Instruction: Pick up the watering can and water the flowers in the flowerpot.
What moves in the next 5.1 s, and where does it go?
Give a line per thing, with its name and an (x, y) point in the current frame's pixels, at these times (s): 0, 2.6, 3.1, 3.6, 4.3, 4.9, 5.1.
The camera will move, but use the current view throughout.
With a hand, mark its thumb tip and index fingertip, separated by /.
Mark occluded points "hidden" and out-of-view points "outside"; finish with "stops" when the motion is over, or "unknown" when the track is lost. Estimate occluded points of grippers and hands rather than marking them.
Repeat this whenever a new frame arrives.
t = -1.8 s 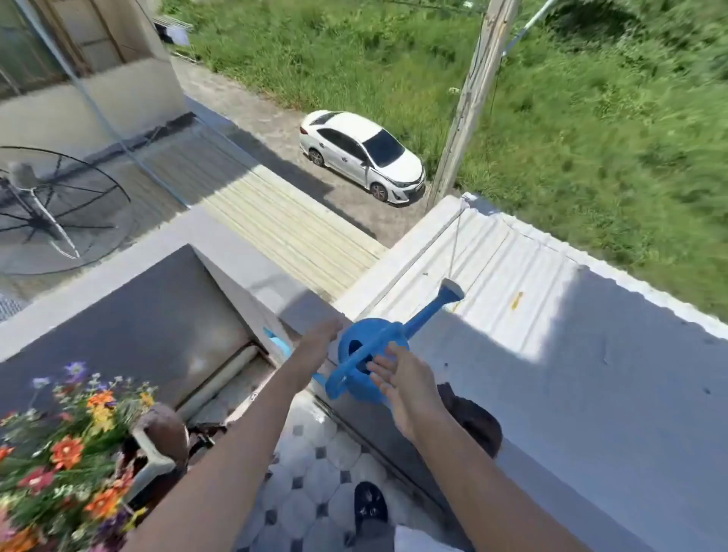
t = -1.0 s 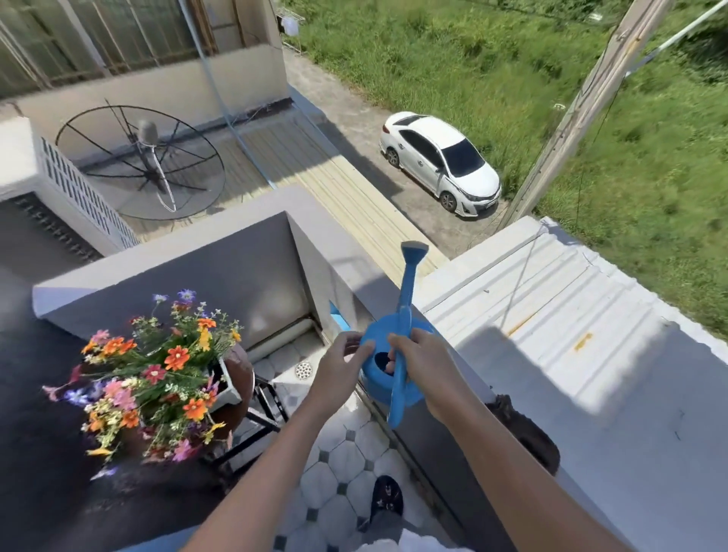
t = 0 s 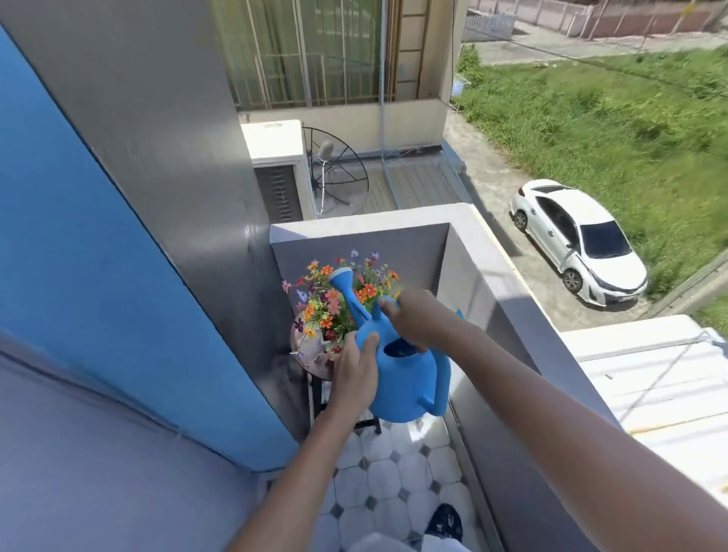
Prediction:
blue watering can: (400, 370) (399, 426) (428, 437) (437, 415) (405, 419) (426, 408) (460, 392)
left hand: (374, 331)/(376, 339) (368, 378)/(367, 385) (399, 388)/(398, 405) (413, 365)/(412, 377) (374, 371)/(374, 381) (412, 367)/(411, 359) (454, 356)/(451, 355)
right hand: (397, 315)/(391, 316) (399, 349)/(391, 337) (428, 371)/(417, 358) (452, 345)/(444, 330) (388, 337)/(398, 351) (433, 343)/(434, 369) (478, 343)/(475, 364)

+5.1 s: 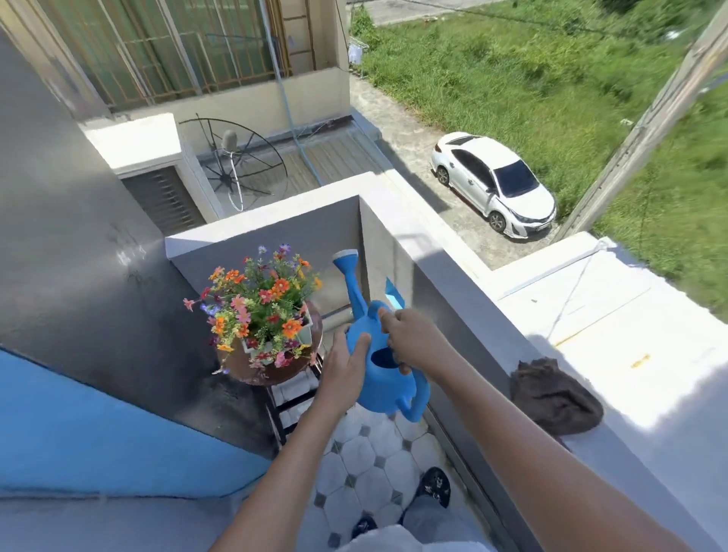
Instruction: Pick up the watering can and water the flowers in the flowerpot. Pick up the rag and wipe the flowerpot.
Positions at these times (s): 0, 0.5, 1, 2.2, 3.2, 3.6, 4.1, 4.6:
blue watering can: (381, 364) (485, 322) (505, 305) (501, 310) stops
dark brown rag: (554, 399) (554, 399) (554, 399) (570, 395) (334, 360) (329, 352) (352, 291) (341, 278)
white flowerpot with colorful flowers: (262, 312) (262, 312) (262, 312) (262, 312) (262, 312) (262, 312) (263, 325) (259, 327)
left hand: (366, 331)/(365, 331) (481, 284)/(471, 306) (506, 271)/(500, 289) (553, 383)/(549, 379) (307, 330)/(306, 334) (320, 342)/(324, 331) (303, 313)/(315, 320) (292, 325)/(303, 327)
right hand: (384, 313)/(385, 334) (506, 281)/(490, 291) (525, 278)/(510, 282) (576, 414)/(588, 408) (351, 348)/(338, 322) (337, 340)/(333, 320) (351, 290)/(351, 290) (347, 283)/(339, 279)

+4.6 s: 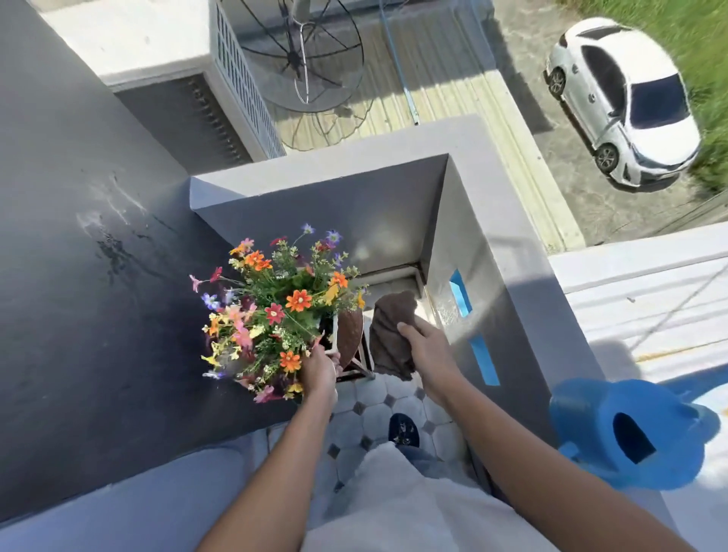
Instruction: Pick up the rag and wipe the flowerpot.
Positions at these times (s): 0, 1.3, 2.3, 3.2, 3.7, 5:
dark brown rag: (391, 333) (216, 313) (196, 345) (196, 377) (183, 395) (186, 382)
white flowerpot with colorful flowers: (284, 321) (197, 269) (186, 260) (190, 248) (192, 243) (211, 226)
left hand: (319, 349)/(333, 350) (199, 365)/(192, 379) (184, 389)/(173, 407) (173, 374)/(163, 397) (163, 369)/(164, 388) (130, 376)/(118, 406)
right hand: (400, 326)/(389, 320) (215, 342)/(210, 335) (215, 327)/(212, 324) (218, 349)/(202, 363) (210, 356)/(197, 375) (271, 285)/(245, 326)

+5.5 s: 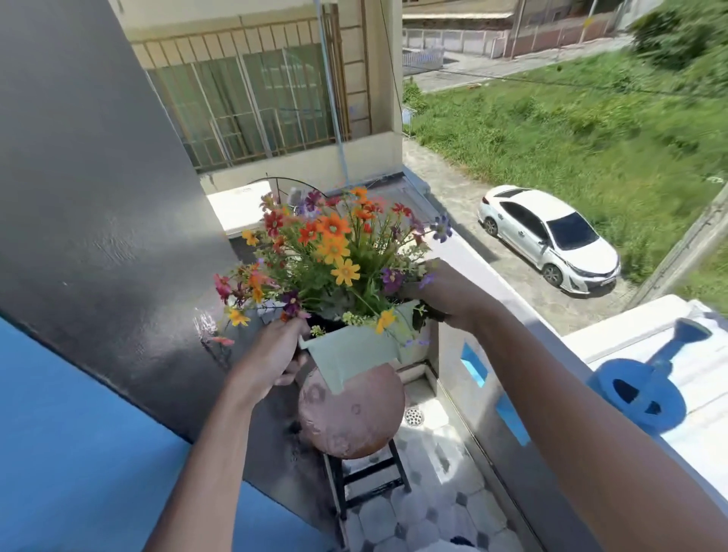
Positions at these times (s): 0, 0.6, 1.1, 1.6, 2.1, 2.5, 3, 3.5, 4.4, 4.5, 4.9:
dark brown rag: (419, 298) (402, 301) (392, 271) (377, 286) (374, 290) (403, 291) (403, 257) (435, 303) (384, 286) (396, 263) (400, 307)
white flowerpot with colorful flowers: (341, 290) (349, 265) (324, 271) (311, 266) (311, 262) (320, 266) (332, 260) (357, 279) (324, 262) stops
left hand: (302, 330)/(304, 337) (356, 303)/(375, 339) (335, 319)/(348, 332) (328, 317)/(337, 321) (328, 315)/(344, 320) (334, 319)/(341, 323) (331, 316)/(338, 326) (305, 322)/(314, 333) (344, 312)/(352, 325) (346, 313)/(357, 328) (335, 306)/(346, 319)
right hand: (396, 295)/(418, 302) (391, 296)/(390, 289) (380, 277)/(372, 265) (369, 291)/(360, 282) (371, 290)/(361, 291) (394, 300)/(392, 295) (403, 257)/(398, 270) (415, 285)/(412, 281) (375, 278)/(370, 279) (391, 264)/(383, 257) (391, 323)/(388, 313)

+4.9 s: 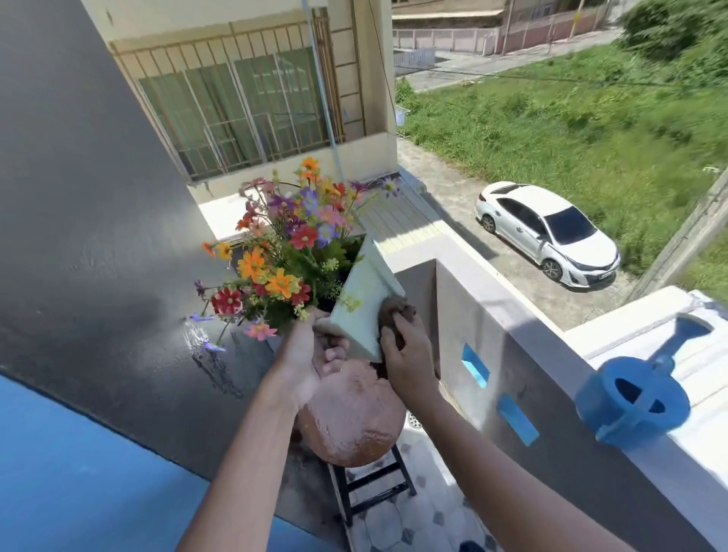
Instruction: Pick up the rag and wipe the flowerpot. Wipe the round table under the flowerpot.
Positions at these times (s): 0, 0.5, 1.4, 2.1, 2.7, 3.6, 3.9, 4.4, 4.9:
dark brown rag: (395, 314) (397, 270) (359, 406) (351, 380) (323, 449) (306, 391) (312, 379) (341, 353) (351, 409)
white flowerpot with colorful flowers: (313, 273) (322, 272) (304, 293) (278, 294) (275, 292) (274, 294) (273, 295) (277, 299) (283, 301)
left hand: (327, 316)/(339, 330) (336, 332)/(349, 347) (320, 334)/(332, 331) (297, 313)/(305, 312) (287, 306)/(295, 305) (284, 305)/(293, 303) (282, 306)/(292, 306) (289, 315)/(299, 313) (298, 328)/(308, 322)
right hand: (386, 330)/(383, 320) (392, 273)/(392, 255) (362, 420)/(355, 414) (360, 391)/(348, 382) (340, 453)/(326, 454) (317, 395)/(308, 393) (321, 391)/(313, 386) (349, 364)/(344, 360) (360, 417)/(350, 411)

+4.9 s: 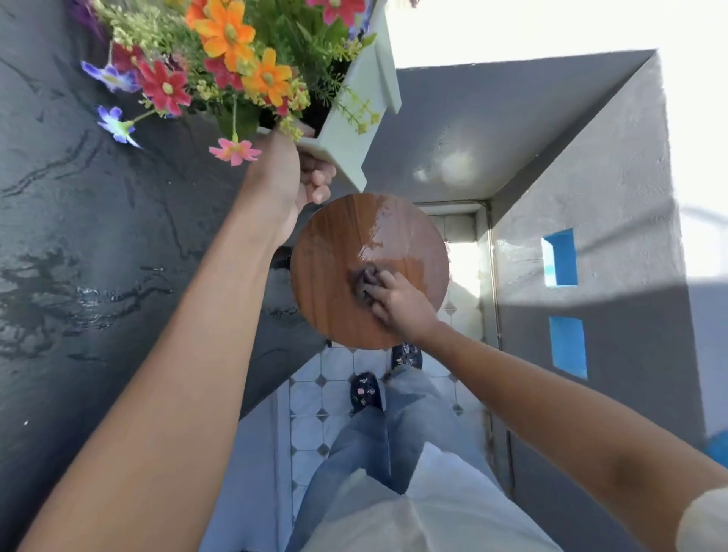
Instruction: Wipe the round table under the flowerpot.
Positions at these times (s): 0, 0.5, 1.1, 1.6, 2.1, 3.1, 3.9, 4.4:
dark brown rag: (366, 285) (352, 320) (388, 307) (428, 265) (361, 320) (401, 233) (307, 250) (334, 225)
white flowerpot with colorful flowers: (273, 71) (287, 115) (294, 113) (292, 113) (285, 104) (269, 86) (269, 77) (273, 98)
left hand: (302, 151)/(324, 149) (317, 186)/(341, 189) (323, 180)/(344, 187) (328, 178)/(350, 188) (321, 168)/(341, 176) (296, 143)/(313, 137) (292, 126)/(311, 120) (293, 148)/(311, 143)
right hand: (374, 301)/(364, 284) (360, 347)/(348, 330) (391, 332)/(382, 315) (438, 277)/(438, 268) (364, 340)/(366, 308) (404, 247)/(401, 225) (319, 271)/(302, 247) (341, 238)/(330, 214)

